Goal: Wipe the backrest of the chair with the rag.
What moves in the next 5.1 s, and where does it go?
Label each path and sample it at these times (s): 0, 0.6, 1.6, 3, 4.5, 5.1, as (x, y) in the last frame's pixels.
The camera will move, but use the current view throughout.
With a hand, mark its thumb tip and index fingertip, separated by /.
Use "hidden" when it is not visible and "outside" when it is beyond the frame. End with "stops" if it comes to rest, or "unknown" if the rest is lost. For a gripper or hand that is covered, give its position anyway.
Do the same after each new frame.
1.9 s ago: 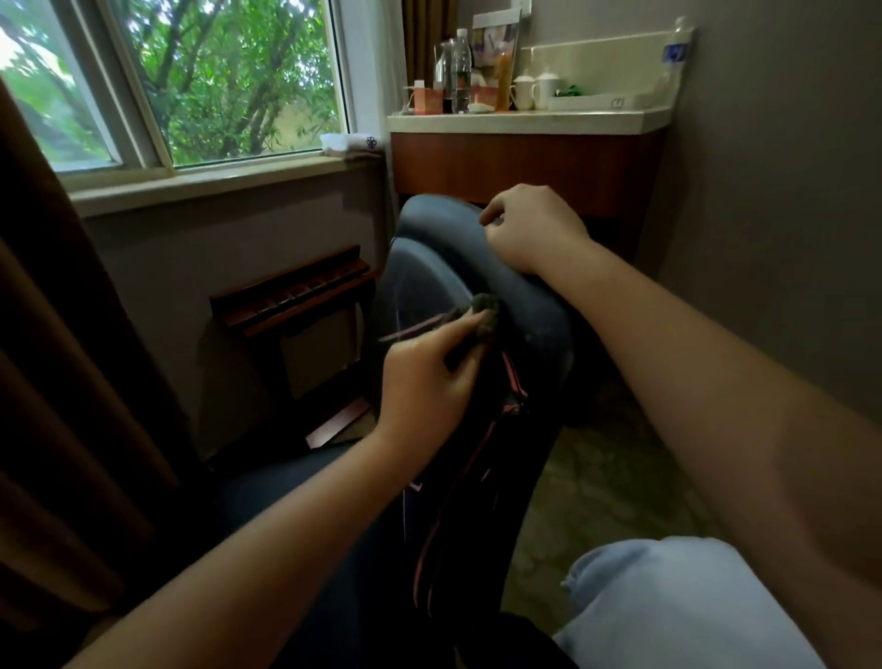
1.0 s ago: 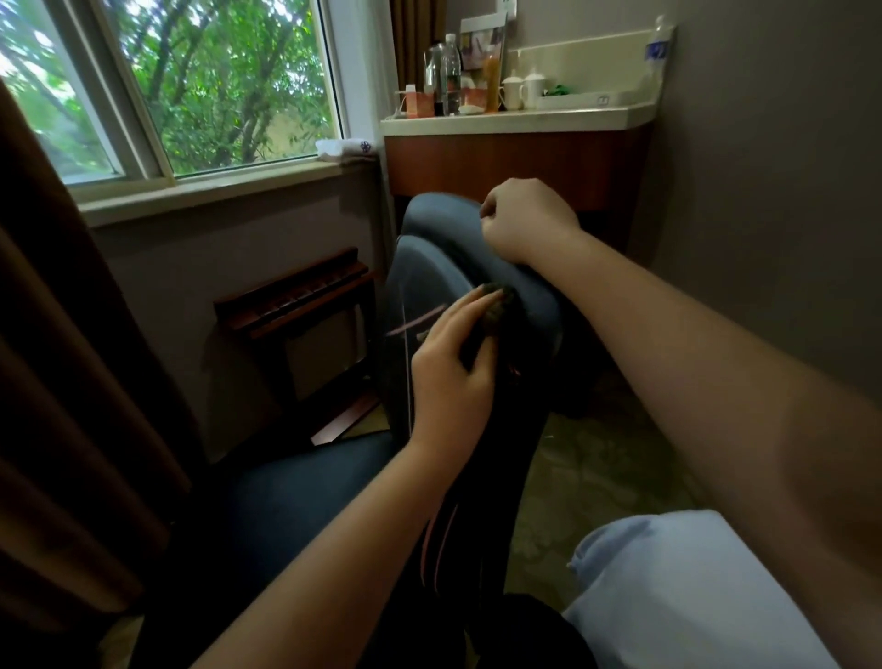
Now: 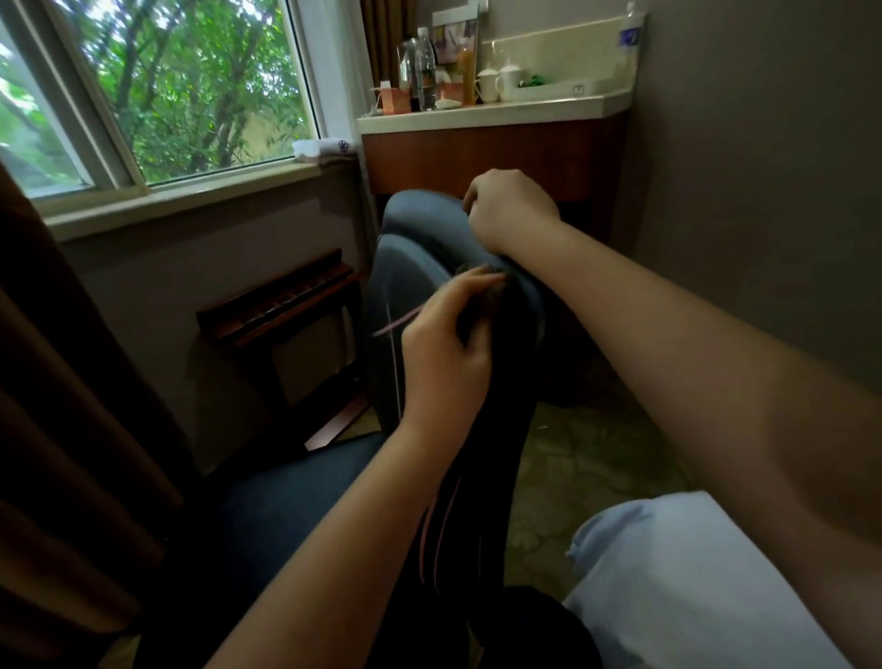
dark olive rag: (487, 292) (491, 300) (473, 305) (451, 287) (469, 317) (487, 358)
left hand: (483, 316)/(496, 279) (495, 335)/(513, 303) (484, 323)/(482, 299) (441, 305)/(454, 273) (476, 326)/(479, 308) (506, 362)/(505, 342)

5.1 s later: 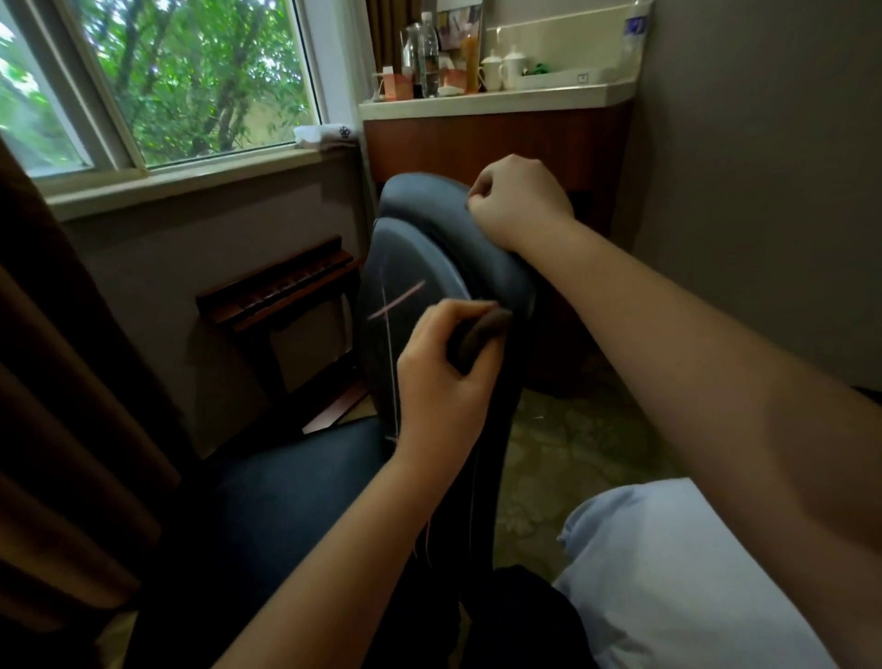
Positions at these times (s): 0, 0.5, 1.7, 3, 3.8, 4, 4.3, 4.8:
dark olive rag: (478, 332) (526, 307) (476, 337) (456, 366) (439, 339) (463, 337) (456, 365) (465, 360)
left hand: (497, 337)/(497, 316) (534, 318)/(532, 292) (488, 347)/(485, 331) (469, 384)/(467, 365) (460, 349)/(457, 330) (475, 349)/(480, 323) (464, 373)/(469, 350) (475, 370)/(472, 344)
right hand: (477, 192)/(469, 195) (474, 195)/(461, 190) (472, 199)/(461, 197) (449, 208)/(448, 205) (448, 202)/(449, 207) (454, 202)/(455, 209) (454, 201)/(453, 213) (450, 211)/(448, 214)

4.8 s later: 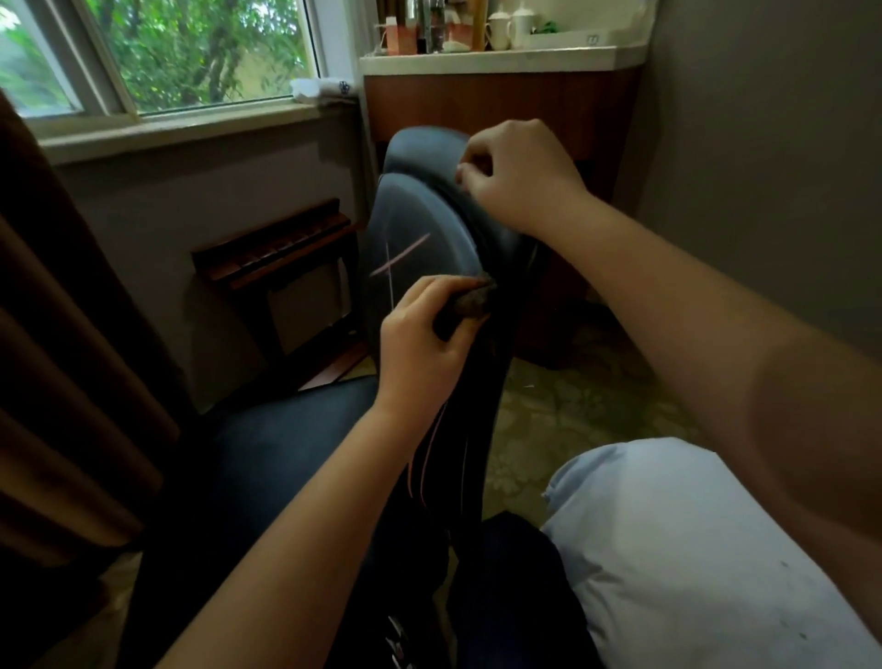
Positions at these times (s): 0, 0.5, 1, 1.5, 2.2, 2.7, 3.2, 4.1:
dark olive rag: (467, 302) (467, 295) (460, 295) (414, 393) (417, 407) (420, 404) (429, 333) (421, 391)
left hand: (477, 312)/(475, 286) (481, 303)/(472, 277) (471, 308)/(462, 281) (426, 402)/(423, 382) (427, 419)/(425, 389) (425, 417)/(427, 388) (435, 376)/(430, 331) (426, 420)/(427, 381)
right hand: (459, 156)/(456, 160) (460, 156)/(459, 161) (460, 151)/(456, 155) (460, 152)/(456, 154) (464, 147)/(461, 151) (467, 150)/(465, 152) (460, 174)/(462, 181) (465, 172)/(464, 182)

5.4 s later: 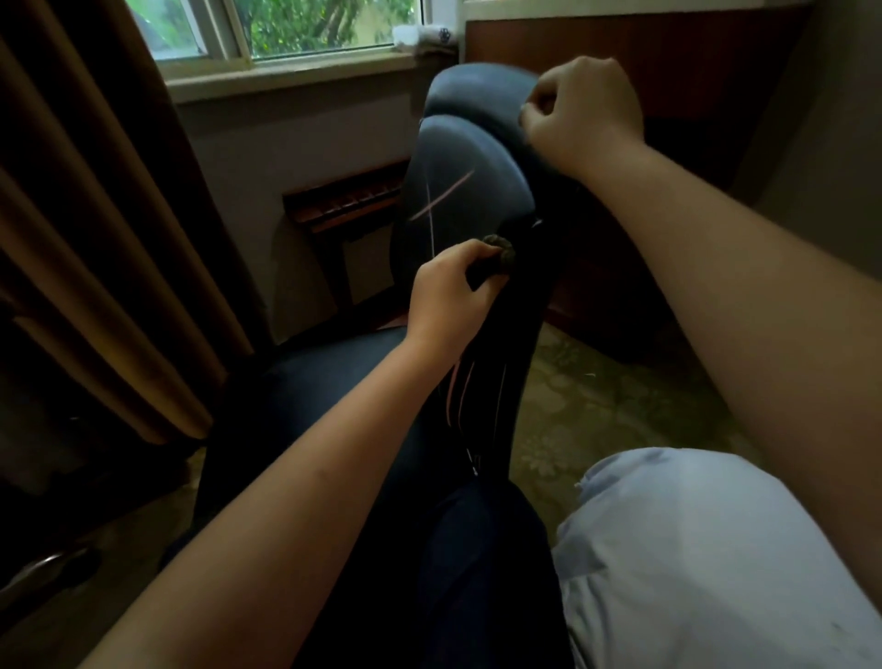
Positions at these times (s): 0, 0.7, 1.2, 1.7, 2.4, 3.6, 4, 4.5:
dark olive rag: (492, 258) (482, 298) (480, 280) (493, 245) (515, 223) (527, 203) (458, 331) (489, 255)
left hand: (503, 273)/(498, 249) (487, 316)/(488, 296) (488, 292)/(486, 282) (502, 257)/(500, 239) (520, 235)/(518, 212) (535, 205)/(533, 184) (461, 342)/(461, 316) (491, 273)/(494, 238)
right hand: (534, 95)/(530, 101) (529, 90)/(529, 92) (532, 97)/(530, 100) (530, 99)/(527, 102) (529, 100)/(527, 106) (527, 104)/(529, 114) (524, 110)/(526, 121) (519, 117)/(523, 134)

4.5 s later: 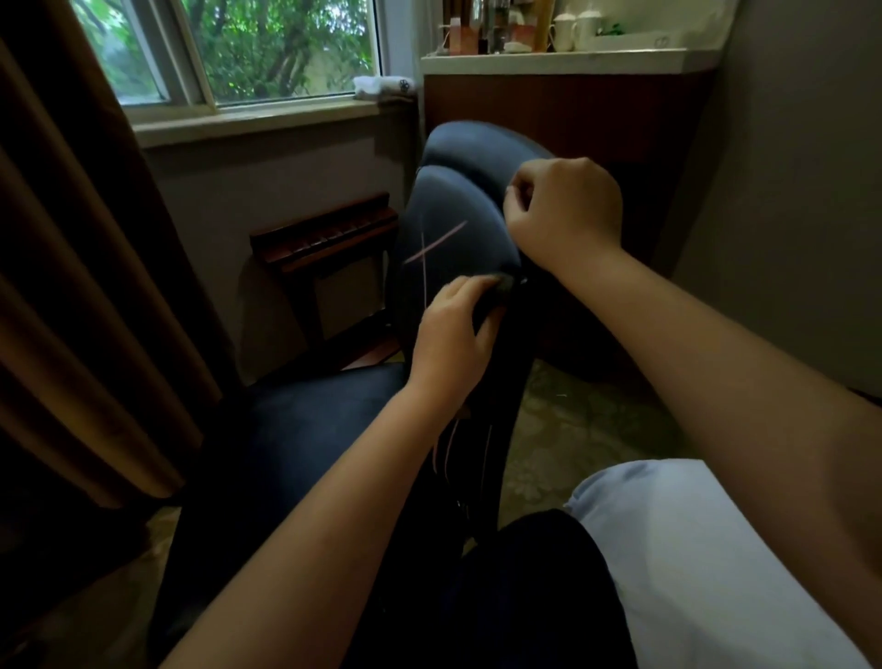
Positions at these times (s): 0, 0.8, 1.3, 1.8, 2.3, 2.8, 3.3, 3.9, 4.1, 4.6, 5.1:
dark olive rag: (493, 292) (490, 310) (481, 308) (462, 362) (468, 336) (460, 342) (440, 389) (429, 413) (448, 360) (430, 410) (435, 401)
left hand: (497, 310)/(497, 278) (497, 324)/(496, 293) (487, 320)/(484, 291) (471, 376)/(465, 350) (471, 352)/(468, 324) (467, 362)/(462, 336) (448, 401)/(445, 380) (437, 424)/(435, 405) (455, 376)/(448, 354) (437, 423)/(434, 405) (445, 413)/(443, 392)
right hand: (517, 172)/(519, 186) (517, 174)/(519, 188) (520, 171)/(522, 183) (517, 178)/(519, 181) (510, 293)/(503, 290) (528, 460)/(522, 457) (535, 536)/(529, 539) (533, 535)/(529, 539) stops

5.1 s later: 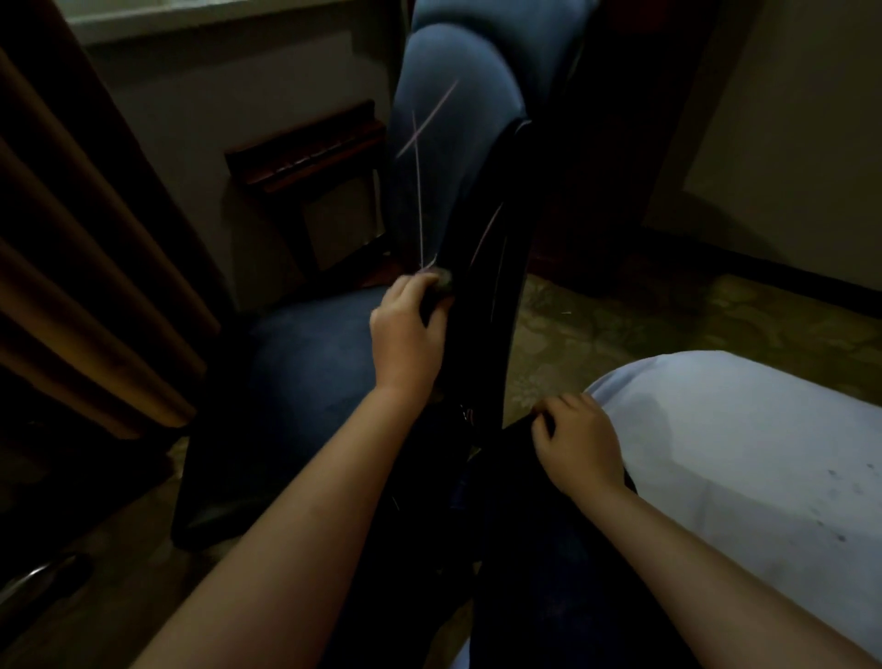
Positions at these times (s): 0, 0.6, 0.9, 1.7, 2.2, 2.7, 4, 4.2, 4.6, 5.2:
dark olive rag: (436, 287) (455, 237) (453, 237) (467, 185) (432, 269) (417, 337) (415, 363) stops
left hand: (447, 299)/(443, 277) (465, 252)/(459, 230) (465, 255)/(456, 235) (479, 197)/(469, 172) (449, 280)/(443, 265) (433, 346)/(425, 335) (435, 373)/(428, 359) (435, 367)/(421, 356) (435, 359)/(427, 353) (435, 363)/(428, 355)

